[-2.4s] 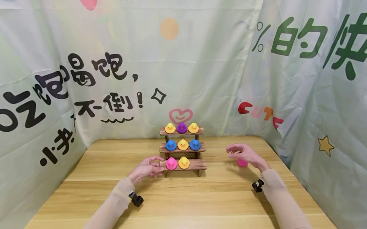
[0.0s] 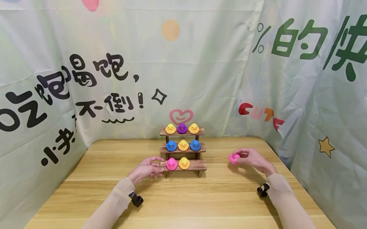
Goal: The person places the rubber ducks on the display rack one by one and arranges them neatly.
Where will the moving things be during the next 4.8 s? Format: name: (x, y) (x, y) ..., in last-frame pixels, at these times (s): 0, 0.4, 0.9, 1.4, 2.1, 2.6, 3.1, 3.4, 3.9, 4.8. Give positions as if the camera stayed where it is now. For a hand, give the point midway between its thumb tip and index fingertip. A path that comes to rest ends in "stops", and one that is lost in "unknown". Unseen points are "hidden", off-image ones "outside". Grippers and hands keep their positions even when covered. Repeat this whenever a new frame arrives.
pink rubber duck: (235, 159) (232, 159) (228, 159) (224, 158) (216, 160) (209, 162) (205, 163) (203, 163) (200, 162) (197, 163)
right hand: (237, 159) (234, 159) (231, 160) (226, 159) (217, 160) (211, 162) (206, 162) (204, 162) (201, 161) (198, 164)

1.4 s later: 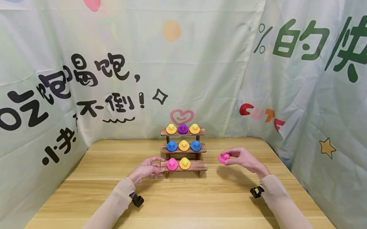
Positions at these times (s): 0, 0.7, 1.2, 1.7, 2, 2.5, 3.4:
pink rubber duck: (224, 158) (216, 160) (210, 162) (205, 163) (203, 163) (200, 163) (198, 164)
right hand: (226, 160) (217, 160) (212, 163) (207, 163) (205, 162) (202, 162) (198, 164)

